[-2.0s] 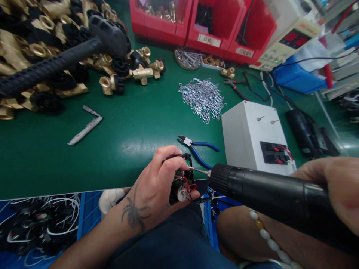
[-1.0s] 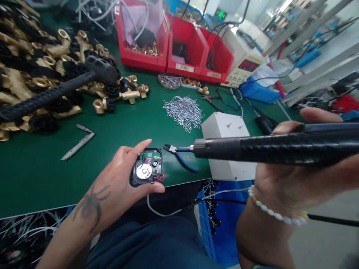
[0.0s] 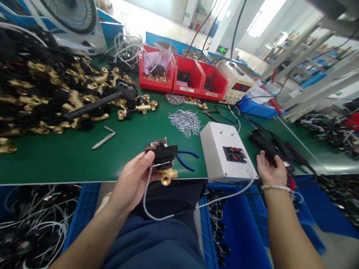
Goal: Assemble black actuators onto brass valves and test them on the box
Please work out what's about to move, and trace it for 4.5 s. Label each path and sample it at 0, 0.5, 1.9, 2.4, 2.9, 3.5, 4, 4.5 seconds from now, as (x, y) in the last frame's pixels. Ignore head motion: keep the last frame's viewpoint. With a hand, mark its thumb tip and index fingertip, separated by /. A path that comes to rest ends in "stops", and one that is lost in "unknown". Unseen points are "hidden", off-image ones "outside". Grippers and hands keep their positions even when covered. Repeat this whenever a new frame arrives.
black actuator with brass valve attached: (163, 160) (156, 170) (148, 173) (147, 172) (139, 169) (144, 164) (148, 167) (147, 165)
left hand: (155, 150)/(161, 151) (146, 158)/(155, 152) (137, 159)/(147, 152) (135, 161)/(145, 151) (124, 157)/(137, 154) (128, 154)/(141, 147) (134, 155)/(147, 148) (129, 149)/(146, 150)
right hand: (272, 150)/(273, 154) (227, 121)/(226, 128) (268, 114)/(273, 102) unknown

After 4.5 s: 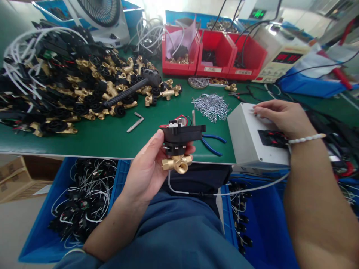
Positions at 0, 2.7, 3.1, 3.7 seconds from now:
black actuator with brass valve attached: (181, 142) (177, 143) (173, 142) (155, 156)
left hand: (165, 126)/(179, 128) (162, 129)/(177, 132) (155, 133)/(174, 135) (165, 132)/(181, 145)

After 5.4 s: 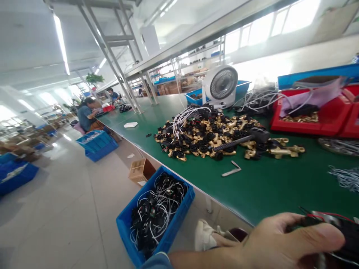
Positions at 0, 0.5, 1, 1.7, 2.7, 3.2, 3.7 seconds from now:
black actuator with brass valve attached: (331, 235) (337, 242) (349, 257) (349, 259) (292, 233) (331, 261) outside
left hand: (354, 236)/outside (318, 213)/(331, 218) (322, 221)/(323, 219) (323, 223)/(328, 218) (274, 200)/(316, 221) unknown

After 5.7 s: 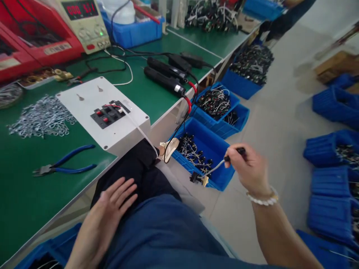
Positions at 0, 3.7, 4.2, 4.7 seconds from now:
white test cable with black connector: (143, 134) hidden hidden (71, 190)

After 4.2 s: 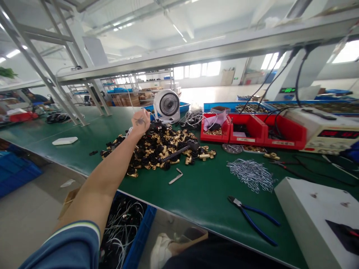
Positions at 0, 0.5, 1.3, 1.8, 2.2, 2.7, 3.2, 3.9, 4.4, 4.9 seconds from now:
black actuator with white cable: hidden (166, 128) (211, 196) (207, 197) (206, 198) (206, 198) (206, 198) (193, 196) (228, 232) (235, 254)
left hand: (152, 112)/(148, 110) (175, 118)/(179, 122) (227, 246)/(230, 241) (235, 249)/(239, 246) (240, 253)/(242, 256) (236, 260)/(241, 258) (237, 264)/(244, 265) (203, 206)/(197, 183) (220, 239)/(225, 210) (223, 254)/(231, 223)

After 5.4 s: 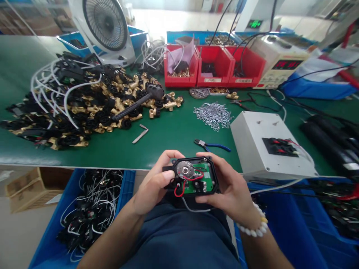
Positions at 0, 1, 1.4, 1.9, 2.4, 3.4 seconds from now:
black actuator with white cable: (192, 177) (181, 149) (176, 151) (179, 152) (183, 150) (171, 150)
brass valve with black round collar: hidden (63, 134) (133, 153) (198, 177) (208, 185) (188, 184)
left hand: (177, 170)/(184, 161) (81, 131)/(72, 130) (138, 155)/(132, 146) (175, 150)/(174, 143) (185, 156)/(182, 140) (155, 140)/(170, 133)
right hand: (195, 202)/(199, 153) (179, 152)/(191, 141) (188, 166)/(184, 157) (198, 192)/(192, 165) (203, 200)/(198, 167) (192, 198)/(183, 176)

